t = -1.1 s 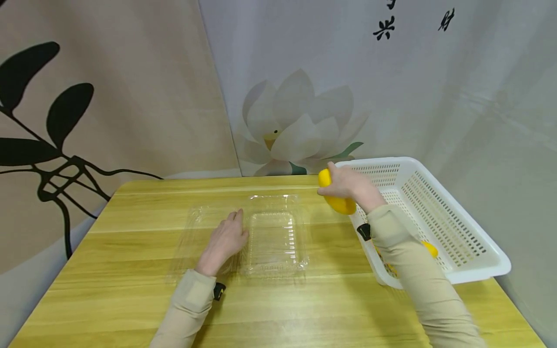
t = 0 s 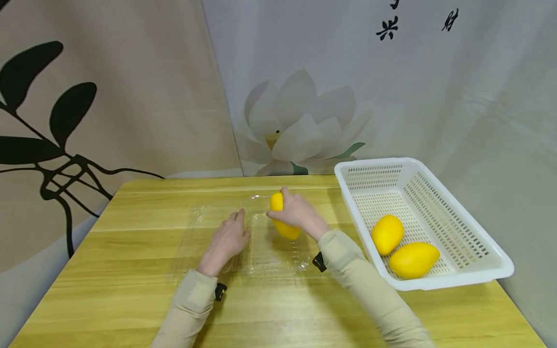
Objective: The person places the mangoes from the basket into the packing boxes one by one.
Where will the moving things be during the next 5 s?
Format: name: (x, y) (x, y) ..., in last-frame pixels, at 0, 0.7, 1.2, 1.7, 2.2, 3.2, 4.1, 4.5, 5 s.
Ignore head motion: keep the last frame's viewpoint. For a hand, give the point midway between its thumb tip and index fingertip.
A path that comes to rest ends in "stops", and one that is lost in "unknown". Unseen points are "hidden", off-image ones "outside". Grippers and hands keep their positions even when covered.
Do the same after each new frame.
yellow mango: (285, 217) (273, 224) (261, 224) stops
right hand: (270, 202) (262, 208) (259, 208) (263, 201) (282, 180) (359, 208) (376, 243) (374, 240) (374, 236)

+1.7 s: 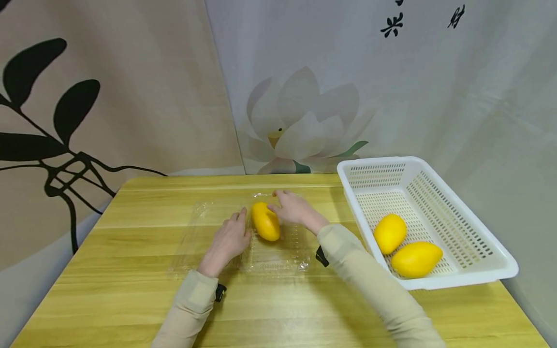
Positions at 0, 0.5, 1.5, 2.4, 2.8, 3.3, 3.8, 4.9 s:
yellow mango: (390, 234) (390, 234) (390, 234) (389, 235) (388, 234) (388, 232) (388, 219) (377, 192)
right hand: (265, 200) (284, 179) (362, 207) (378, 243) (377, 239) (377, 236) (375, 222) (363, 195)

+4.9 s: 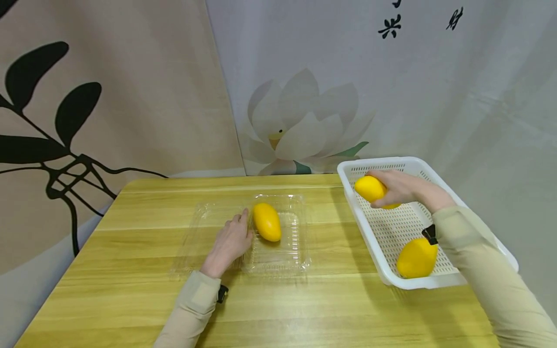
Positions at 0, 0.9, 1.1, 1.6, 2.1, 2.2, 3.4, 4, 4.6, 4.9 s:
yellow mango: (377, 191) (335, 186) (326, 190) (309, 199) (299, 204) (297, 206) (287, 213) (287, 215) (289, 228) (290, 229)
right hand: (363, 195) (324, 191) (314, 193) (294, 199) (285, 199) (283, 199) (276, 205) stops

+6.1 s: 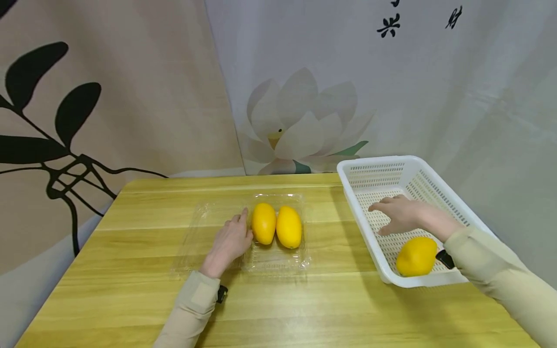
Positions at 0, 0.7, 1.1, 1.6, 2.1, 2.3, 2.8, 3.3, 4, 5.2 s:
yellow mango: (417, 256) (415, 258) (418, 260) (416, 258) (412, 249) (409, 244) (401, 224) (377, 209) (316, 218) (277, 252)
right hand: (367, 223) (407, 260) (404, 261) (396, 259) (391, 250) (389, 245) (379, 225) (356, 204) (296, 212) (256, 249)

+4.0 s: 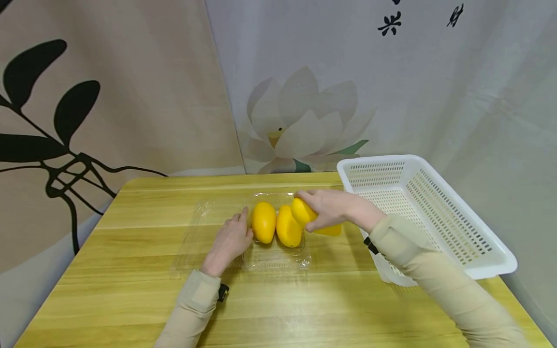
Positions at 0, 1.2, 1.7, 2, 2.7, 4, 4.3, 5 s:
yellow mango: (316, 217) (277, 251) stops
clear plastic clamshell box: (252, 235) (252, 235) (252, 235) (252, 235) (252, 235) (252, 235) (253, 232) (265, 229)
left hand: (244, 217) (244, 217) (244, 217) (244, 217) (244, 215) (185, 234) (179, 217) (216, 190)
right hand: (296, 211) (256, 248) (258, 247) (265, 228) (297, 205) stops

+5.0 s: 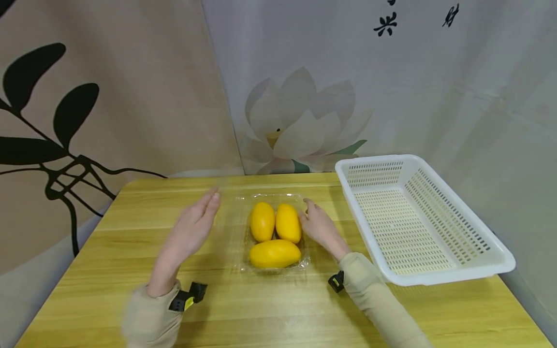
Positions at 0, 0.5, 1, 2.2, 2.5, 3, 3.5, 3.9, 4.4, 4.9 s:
clear plastic clamshell box: (264, 229) (274, 229) stops
left hand: (214, 190) (249, 201) (254, 213) stops
right hand: (297, 204) (302, 196) (302, 193) (293, 196) (294, 197) (299, 212) (301, 248) (296, 265) (295, 267) (293, 270)

